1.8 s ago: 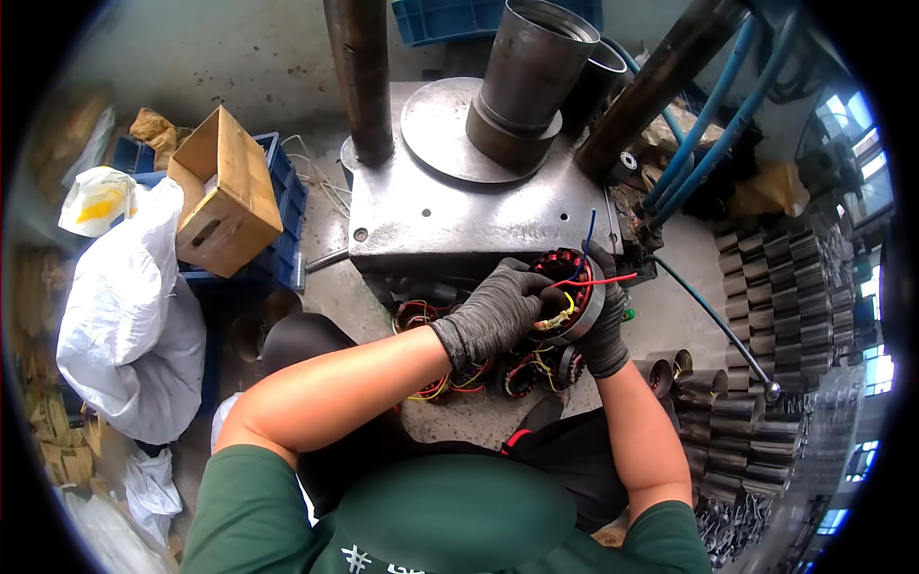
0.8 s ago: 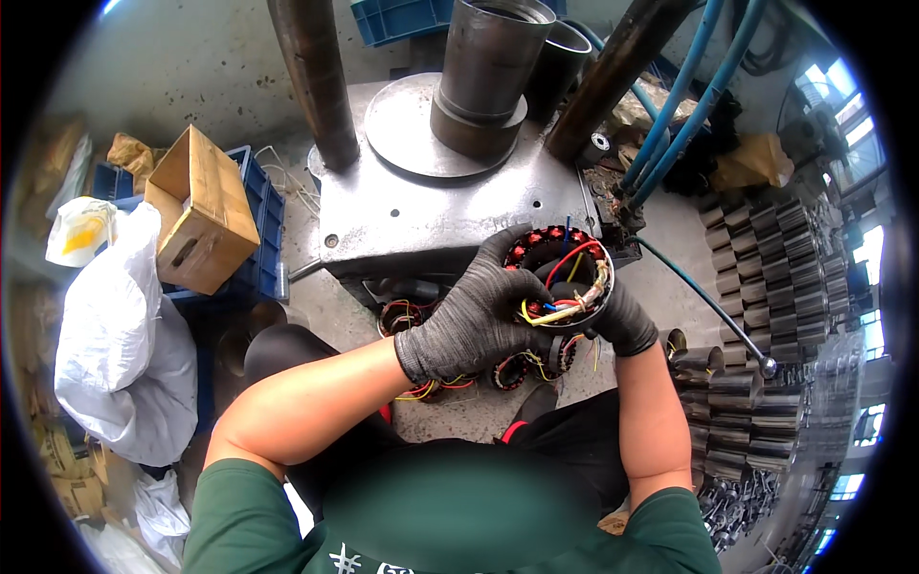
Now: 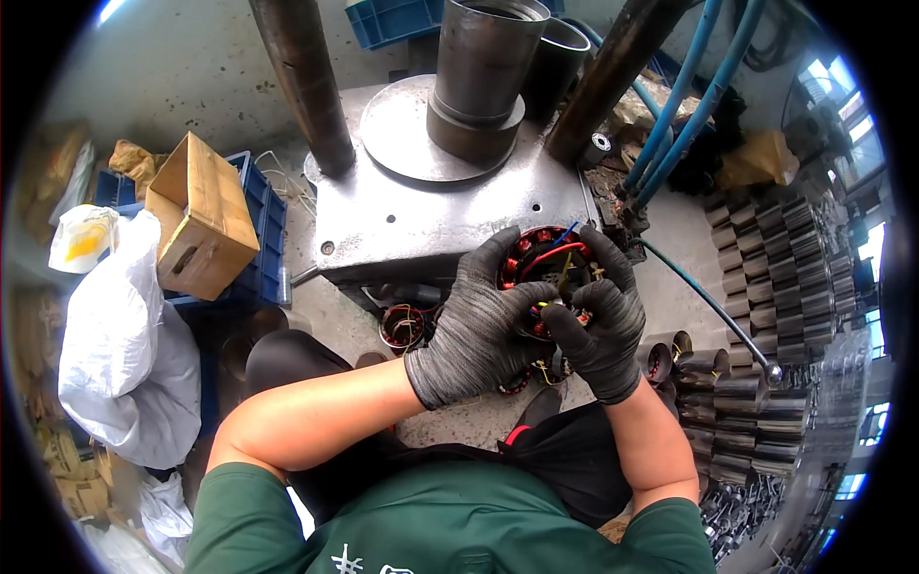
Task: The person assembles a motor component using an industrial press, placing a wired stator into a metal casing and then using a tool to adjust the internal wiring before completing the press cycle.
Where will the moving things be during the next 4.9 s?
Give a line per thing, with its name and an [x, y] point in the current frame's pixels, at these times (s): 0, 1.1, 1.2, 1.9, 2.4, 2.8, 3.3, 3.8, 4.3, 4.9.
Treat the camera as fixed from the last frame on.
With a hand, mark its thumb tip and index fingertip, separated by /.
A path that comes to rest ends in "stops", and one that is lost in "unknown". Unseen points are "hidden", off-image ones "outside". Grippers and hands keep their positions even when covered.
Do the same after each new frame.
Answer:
wired stator with red windings: [553, 281] [561, 299] [557, 298] [535, 199] outside outside outside outside outside outside
left hand: [544, 331]/[548, 281] [535, 333]/[548, 261] [531, 329]/[541, 260] [494, 255]/[486, 203] outside [473, 15]/[459, 5] [454, 16]/[443, 2] [461, 21]/[455, 4] [475, 23]/[451, 6] [478, 29]/[467, 9]
right hand: [539, 315]/[577, 300] [576, 270]/[576, 253] [570, 273]/[572, 253] [594, 238]/[582, 228] [551, 253]/[542, 231] [529, 282]/[525, 248] [507, 295]/[508, 283] [476, 342]/[479, 312] [491, 353]/[485, 319] [492, 356]/[489, 319]

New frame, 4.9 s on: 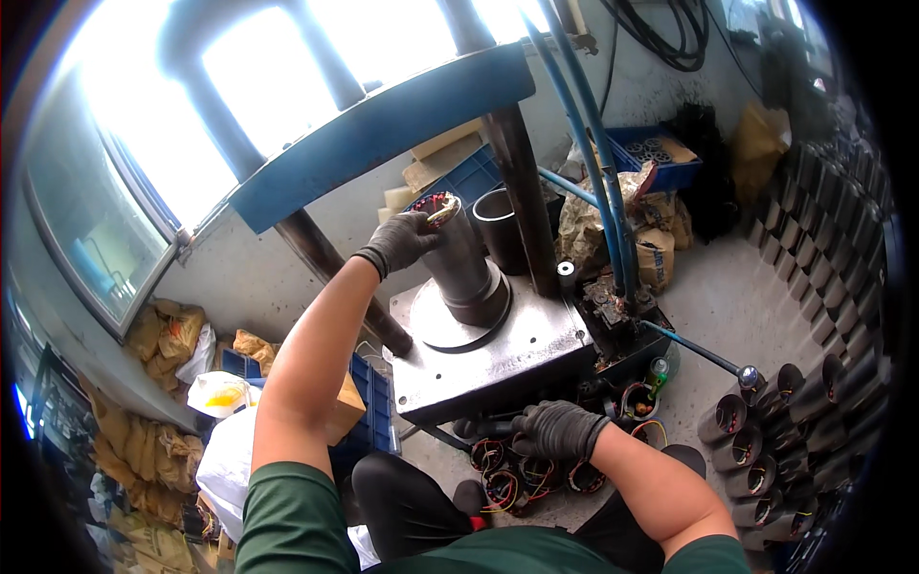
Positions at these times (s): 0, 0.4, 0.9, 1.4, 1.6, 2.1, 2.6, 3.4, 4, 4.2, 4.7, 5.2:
shiny steel motor casing: hidden hidden hidden [411, 531] [410, 527] [383, 534] [296, 358] [397, 185] [415, 181] stops
blue press lever with ball knob: [696, 347] [696, 347] [696, 347] [696, 347] [696, 347] [705, 342] [676, 281] [679, 298] [683, 299] [682, 298] [689, 300] [680, 348]
left hand: [441, 241]/[433, 225] [442, 242]/[435, 226] [357, 433]/[357, 422] [424, 562]/[407, 557] [429, 546]/[408, 536] [372, 529]/[368, 528] [262, 390]/[274, 383] [353, 157]/[352, 185] [384, 144]/[372, 164] [384, 146]/[373, 171] [394, 157]/[384, 159] [450, 227]/[406, 200]
right hand: [518, 452]/[519, 428] [525, 445]/[526, 426] [544, 446]/[538, 424] [656, 435]/[651, 430] [626, 401]/[618, 393] [758, 359]/[767, 340] [708, 216]/[718, 191] [722, 218]/[723, 213] [720, 218]/[721, 211] [719, 219]/[720, 213] [718, 235]/[718, 224] [717, 399]/[698, 375]

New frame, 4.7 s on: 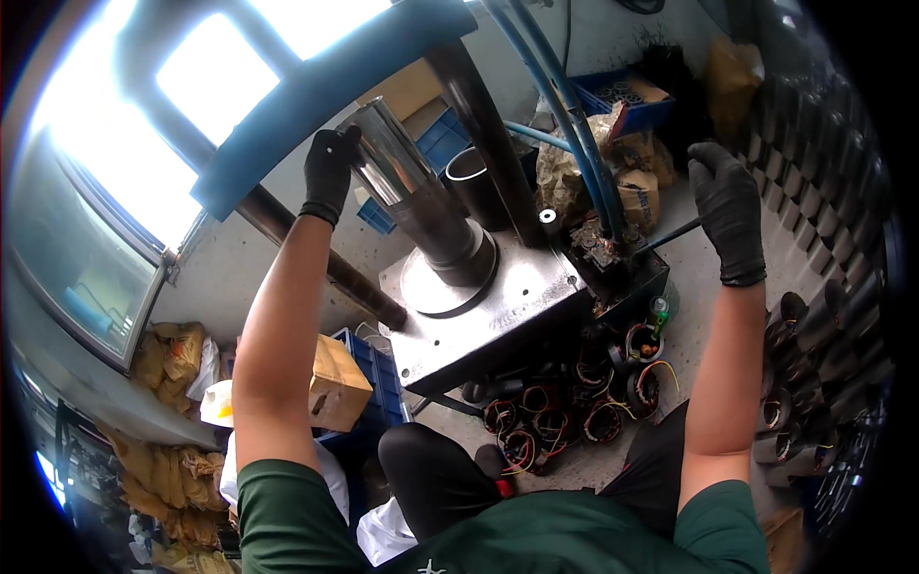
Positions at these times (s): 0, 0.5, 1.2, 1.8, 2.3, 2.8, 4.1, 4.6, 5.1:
blue press lever with ball knob: [678, 232] [675, 282] [689, 305] [683, 281] [687, 286] [694, 224] [689, 289] [686, 290] [692, 295]
left hand: [358, 132]/[350, 136] [425, 192]/[378, 173] [467, 286]/[431, 265] [467, 275]/[431, 249] stops
right hand: [696, 161]/[695, 151] [721, 329]/[697, 307] [722, 375]/[720, 368] [736, 337]/[718, 324] [739, 350]/[722, 338] [702, 155]/[698, 104] [725, 357]/[729, 352] [724, 359]/[711, 350] [726, 376]/[723, 369]

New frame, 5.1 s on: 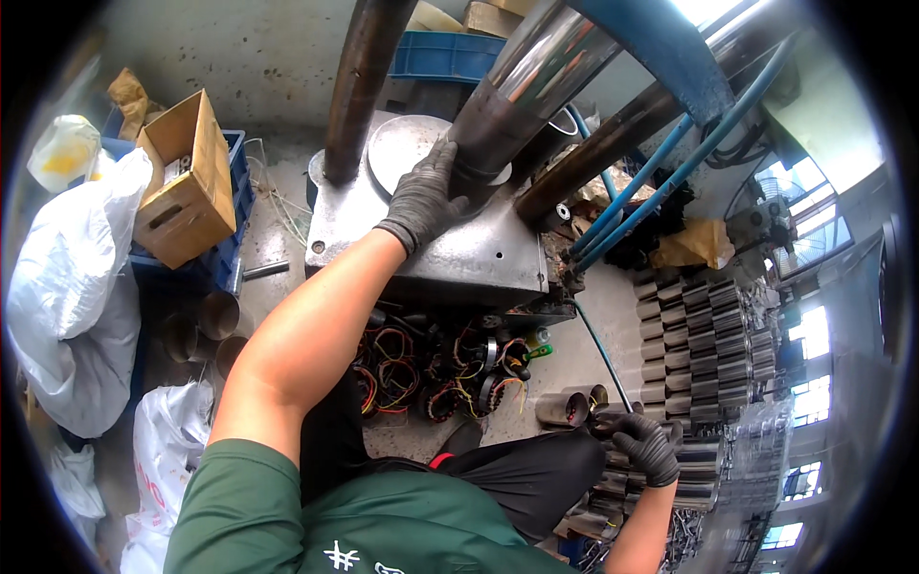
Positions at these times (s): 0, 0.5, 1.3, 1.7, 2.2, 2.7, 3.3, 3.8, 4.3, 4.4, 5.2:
blue press lever with ball knob: [606, 360] [604, 361] [610, 356] [609, 353] [609, 350] [611, 351] [611, 351] [642, 333] [655, 294] stops
right hand: [615, 438]/[613, 431] [613, 435]/[609, 430] [626, 431]/[616, 419] [631, 422]/[622, 410] [633, 417]/[626, 406] [635, 414]/[628, 405] [637, 414]/[628, 410] [707, 330]/[706, 323] [721, 239]/[724, 246] [720, 239]/[723, 248] [715, 242]/[717, 252]

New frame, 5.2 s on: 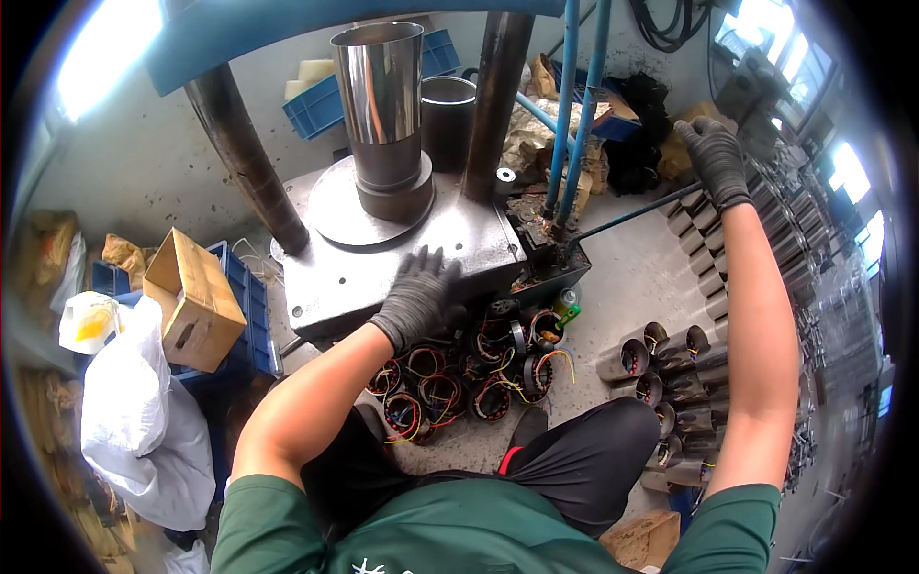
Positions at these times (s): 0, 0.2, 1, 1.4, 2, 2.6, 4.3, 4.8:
shiny steel motor casing: [381, 83] [381, 83] [381, 83] [381, 83] [373, 94] [485, 224] [646, 367] [677, 432]
dark steel guide sleeve: [388, 162] [388, 162] [388, 162] [388, 162] [388, 162] [421, 166] [417, 230] [412, 232]
blue press lever with ball knob: [642, 211] [641, 211] [648, 214] [637, 273] [649, 283] [665, 295] stops
left hand: [456, 308]/[455, 259] [465, 318]/[473, 272] [473, 337]/[488, 299] [500, 313]/[515, 293] [475, 253]/[461, 220] [410, 199]/[423, 197] [432, 171]/[401, 171] [428, 166]/[404, 168]
right hand: [677, 122]/[690, 131] [678, 123]/[690, 131] [686, 137]/[696, 139] [696, 277]/[699, 259] [324, 74]/[361, 57] [456, 260]/[449, 229] [602, 359]/[593, 364] [671, 423]/[672, 427]

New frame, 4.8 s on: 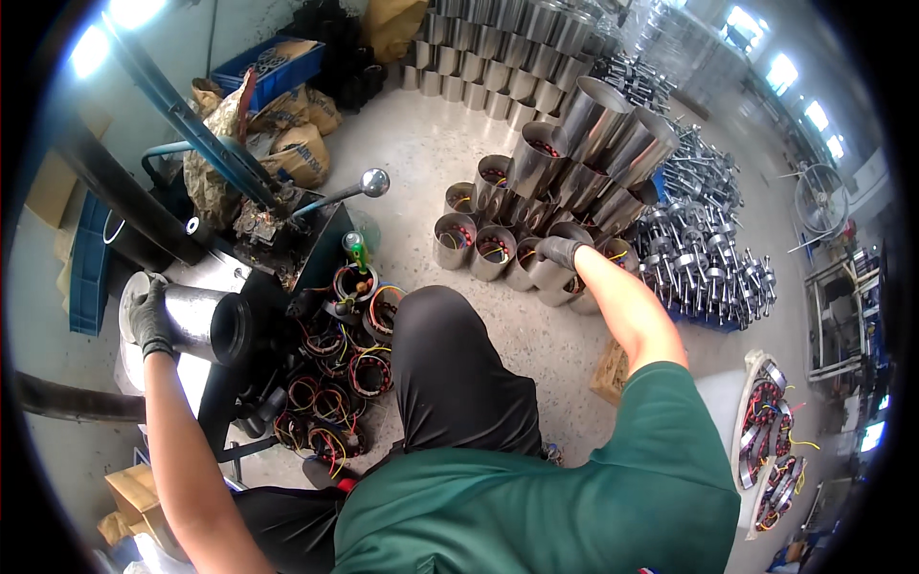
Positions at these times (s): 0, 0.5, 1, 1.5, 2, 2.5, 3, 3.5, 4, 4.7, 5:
dark steel guide sleeve: [197, 323] [192, 325] [198, 317] [217, 304] [165, 266] [133, 249] [106, 302] stops
wired stator with red windings: [327, 443] [327, 443] [327, 443] [327, 443] [327, 443] [327, 443] [327, 443] [327, 443] [299, 413] [243, 342] [248, 320]
left hand: [160, 272]/[155, 286] [155, 279]/[150, 292] [154, 295]/[144, 292] [199, 328]/[205, 328] [151, 310]/[175, 280] [139, 289]/[155, 272] [129, 366]/[133, 356] [131, 374]/[140, 364] [144, 368]/[149, 355] [176, 365]/[174, 352] [213, 370]/[214, 337]
right hand: [546, 254]/[553, 254] [548, 247]/[563, 237] [360, 302]/[349, 274] [220, 331]/[216, 319] [172, 331]/[161, 295] [135, 253]/[138, 252] [86, 264]/[66, 283] [354, 412]/[336, 408] [354, 434]/[349, 438] [225, 323]/[214, 324] [257, 269]/[239, 282]

